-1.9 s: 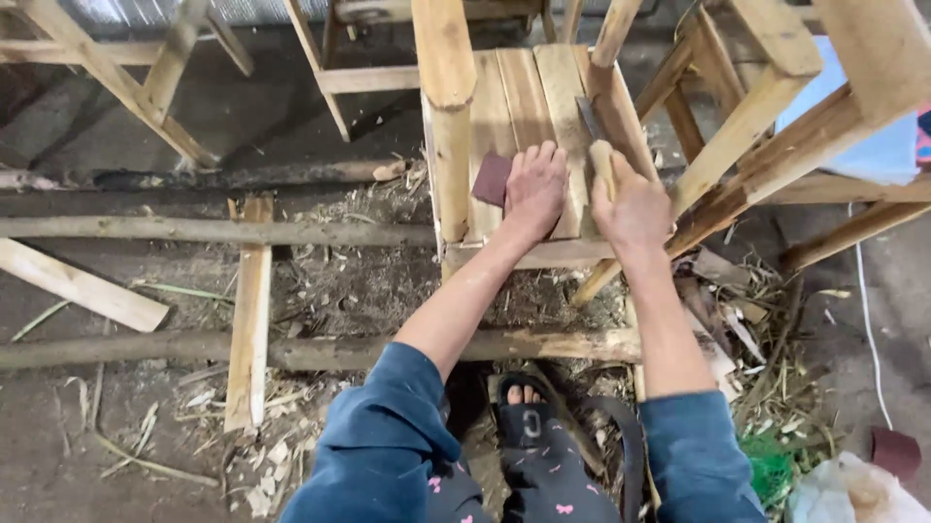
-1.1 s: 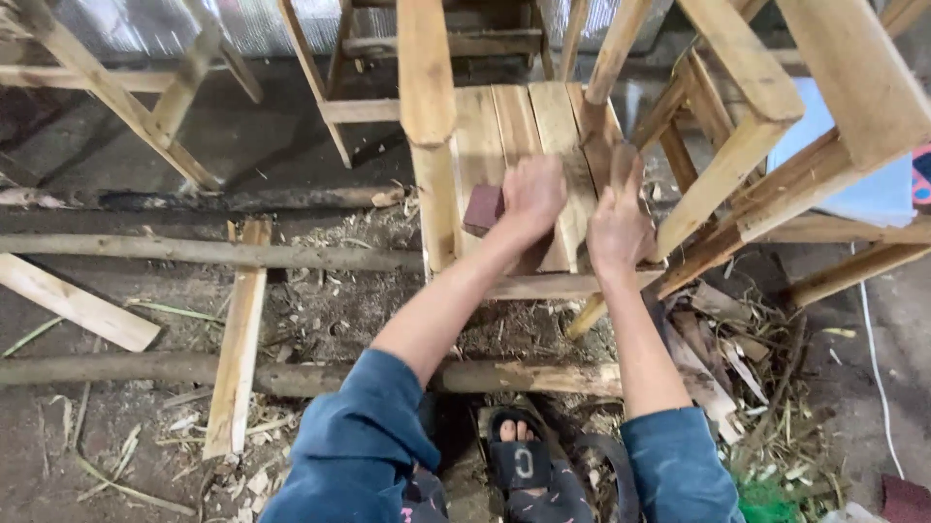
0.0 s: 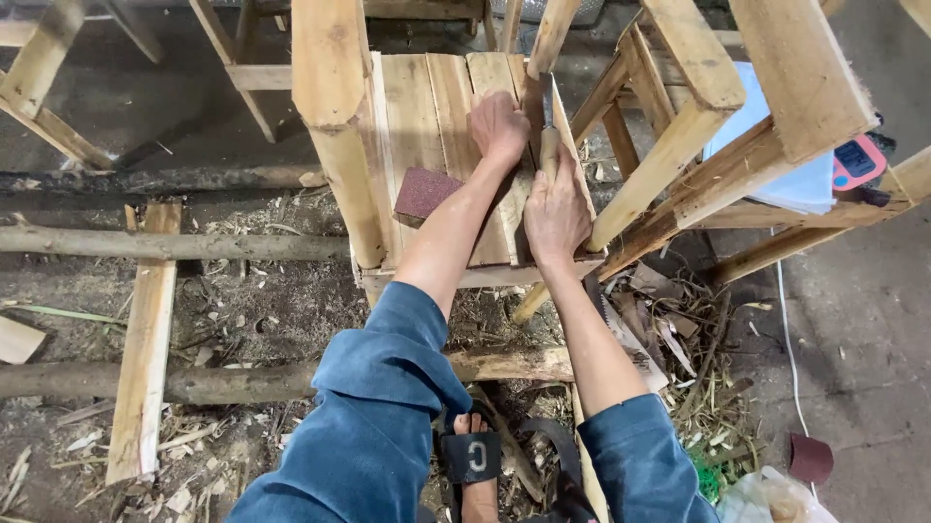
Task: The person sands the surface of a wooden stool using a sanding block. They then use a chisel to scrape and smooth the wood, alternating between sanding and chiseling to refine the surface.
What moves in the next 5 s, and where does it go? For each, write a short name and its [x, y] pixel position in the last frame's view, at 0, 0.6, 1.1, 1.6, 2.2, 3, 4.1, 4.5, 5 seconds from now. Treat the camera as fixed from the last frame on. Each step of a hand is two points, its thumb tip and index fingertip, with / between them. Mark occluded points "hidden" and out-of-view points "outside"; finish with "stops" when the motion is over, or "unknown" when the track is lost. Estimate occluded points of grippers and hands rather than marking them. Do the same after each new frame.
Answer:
wooden-handled chisel: [550, 135] [546, 139] [544, 139] [553, 124] [555, 169] stops
thin wood sliver: hidden hidden hidden hidden hidden [530, 99] [511, 80] [504, 67] hidden
left hand: [504, 118]/[513, 119] [505, 111]/[511, 114] [525, 155]/[511, 124] [517, 157]/[511, 137] [527, 159]/[508, 121] [532, 165]/[509, 117] [520, 135]/[499, 91] [521, 132]/[494, 89] [521, 129]/[498, 97]
right hand: [547, 173]/[568, 142] [545, 177]/[558, 141] [535, 174]/[548, 151] [546, 143]/[544, 108] [537, 128]/[549, 139] [545, 79]/[541, 83] [527, 20]/[524, 39] [532, 11]/[523, 33] [542, 4]/[532, 24]

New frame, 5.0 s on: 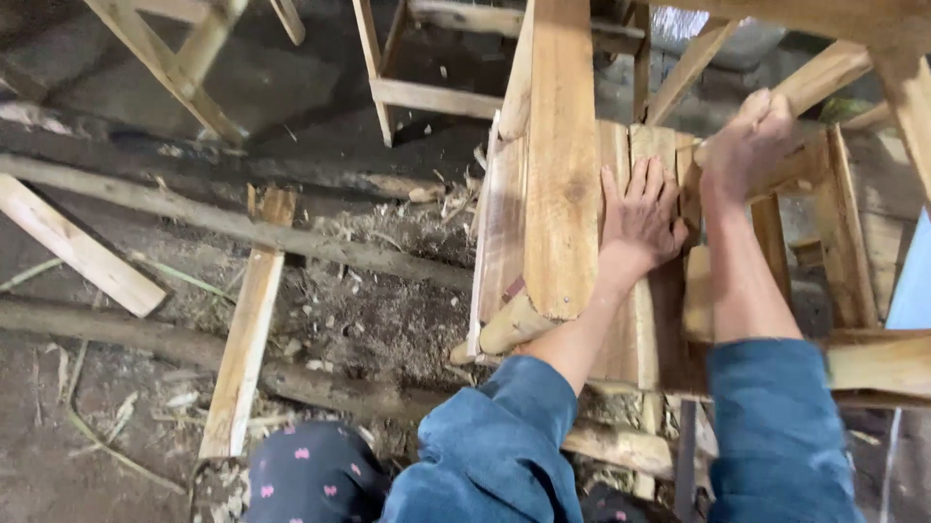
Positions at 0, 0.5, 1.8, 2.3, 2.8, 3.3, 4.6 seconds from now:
left hand: [682, 221]/[665, 179] [647, 193]/[650, 148] [653, 179]/[643, 150] [648, 151]/[655, 144] [655, 140]/[654, 136] [670, 112]/[651, 122] [633, 411]/[680, 381]
right hand: [764, 93]/[742, 111] [738, 141]/[727, 154] [728, 104]/[732, 115] [732, 85]/[724, 102] [723, 85]/[718, 111] [735, 69]/[726, 101] [785, 499]/outside

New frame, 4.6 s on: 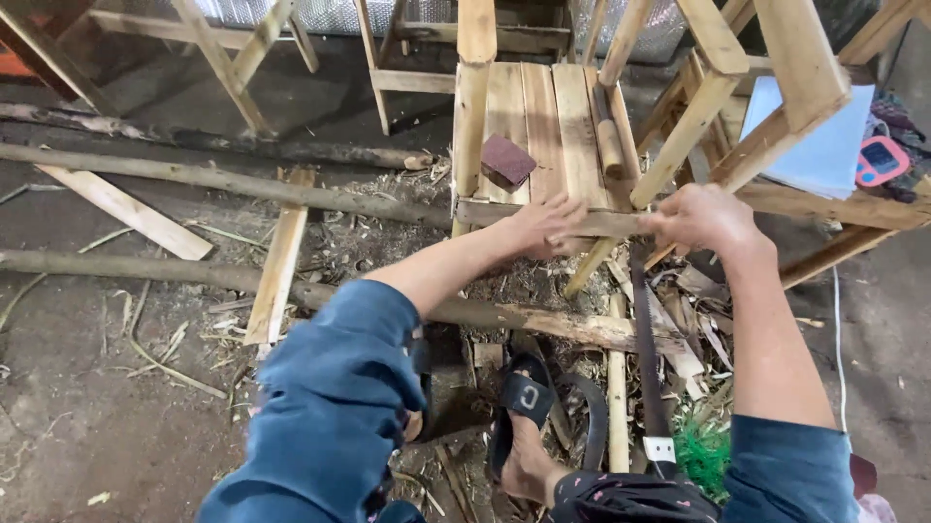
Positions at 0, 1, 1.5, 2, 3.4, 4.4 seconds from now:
wooden-handled chisel: [607, 128] [589, 142] [576, 161] [558, 130] [559, 131] [566, 111]
left hand: [567, 243]/[593, 211] [573, 216]/[566, 163] [576, 217]/[563, 178] [575, 210]/[564, 181] [579, 222]/[568, 187] [577, 220]/[566, 182]
right hand: [642, 215]/[668, 236] [597, 179]/[605, 152] [595, 193]/[598, 173] [580, 157]/[588, 160] [578, 152]/[573, 142] [581, 144]/[581, 140]

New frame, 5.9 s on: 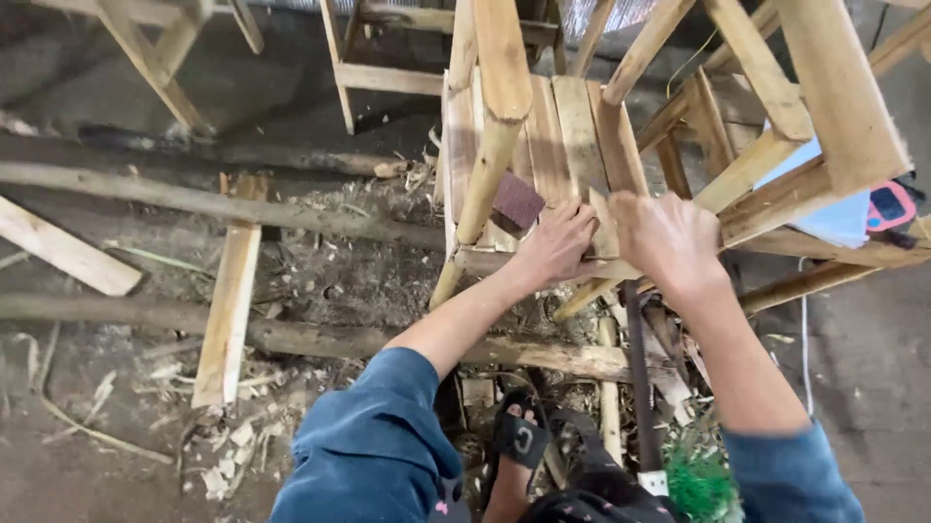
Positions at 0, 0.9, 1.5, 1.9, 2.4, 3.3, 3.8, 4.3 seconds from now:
wooden-handled chisel: [620, 203] [606, 174] [628, 175] [622, 179] [613, 208] [604, 181] [611, 164] [614, 162]
right hand: [624, 225]/[624, 222] [613, 191]/[621, 192] [631, 196]/[643, 202] [622, 204]/[632, 206] [619, 218]/[620, 219] [611, 208]/[609, 211] [624, 199]/[617, 198] [616, 179]/[619, 164]

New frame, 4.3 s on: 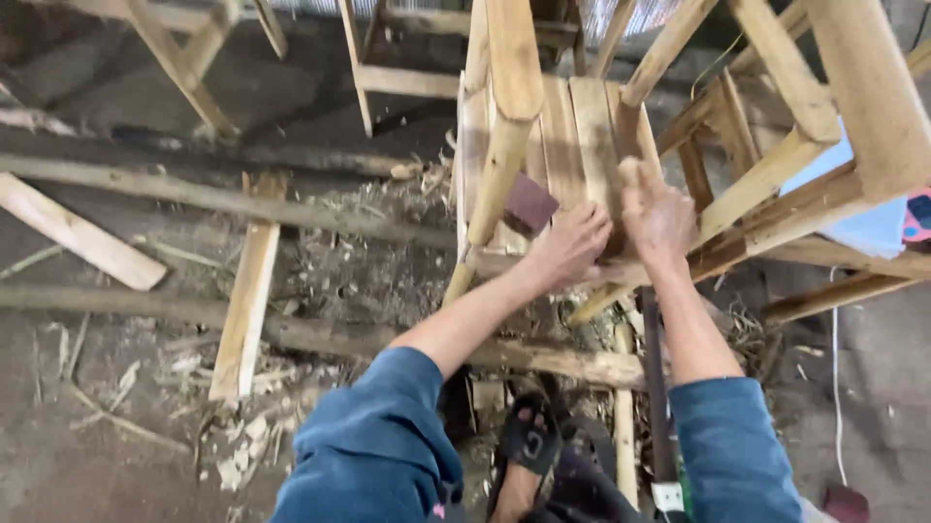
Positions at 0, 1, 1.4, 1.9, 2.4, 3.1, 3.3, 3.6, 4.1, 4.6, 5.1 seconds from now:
wooden-handled chisel: [630, 167] [643, 143] [624, 140] [637, 141] [618, 153] [627, 143] [633, 144] [634, 144] [645, 148] [639, 153] [630, 144]
left hand: [615, 273]/[601, 226] [595, 139]/[595, 140] [551, 33]/[558, 42] [576, 119]/[581, 116] [585, 140]/[588, 143] [553, 64]/[558, 58] [556, 93]/[563, 79] [531, 66]/[525, 16] [578, 151]/[584, 149] [572, 147]/[581, 138] [564, 64]/[575, 59]
right hand: [632, 185]/[636, 170] [627, 168]/[638, 144] [622, 171]/[635, 136] [623, 170]/[637, 146] [613, 183]/[620, 149] [623, 177]/[635, 146] [631, 173]/[643, 146] [637, 165]/[643, 150] [634, 166]/[648, 149] [630, 174]/[644, 157] [621, 182]/[633, 150]

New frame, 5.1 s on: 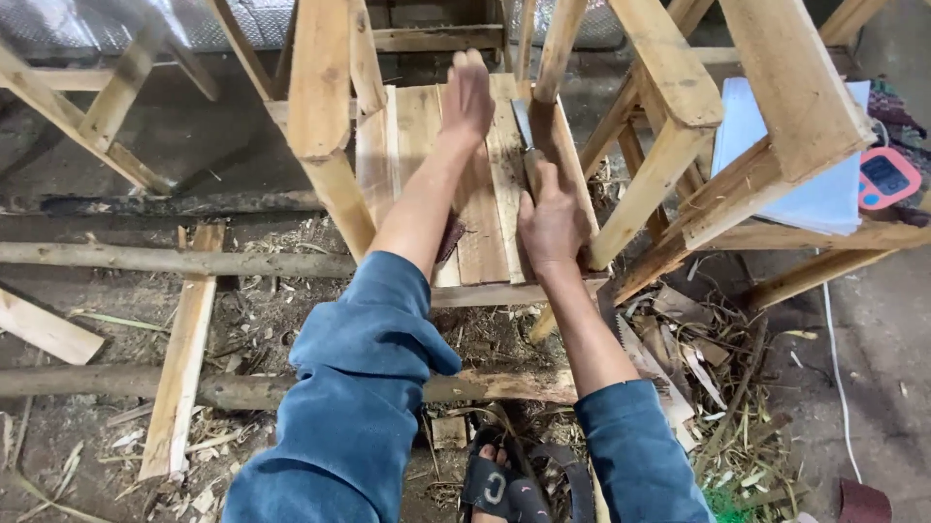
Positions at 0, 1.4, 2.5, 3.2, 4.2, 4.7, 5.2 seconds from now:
wooden-handled chisel: [532, 155] [514, 159] [514, 157] [513, 160] [515, 162] [514, 170] [522, 127]
thin wood sliver: hidden hidden [494, 54] [469, 39] [459, 43] [460, 53] [460, 53]
left hand: [464, 74]/[476, 66] [476, 97]/[487, 96] [477, 98]/[485, 94] [473, 69]/[474, 73] [467, 60]/[471, 66] [486, 138]/[484, 138] [529, 242]/[521, 213]
right hand: [532, 198]/[536, 162] [537, 205]/[516, 160] [538, 211]/[514, 161] [532, 197]/[511, 161] [537, 206]/[514, 166] [516, 208]/[522, 171] [521, 157]/[529, 141]

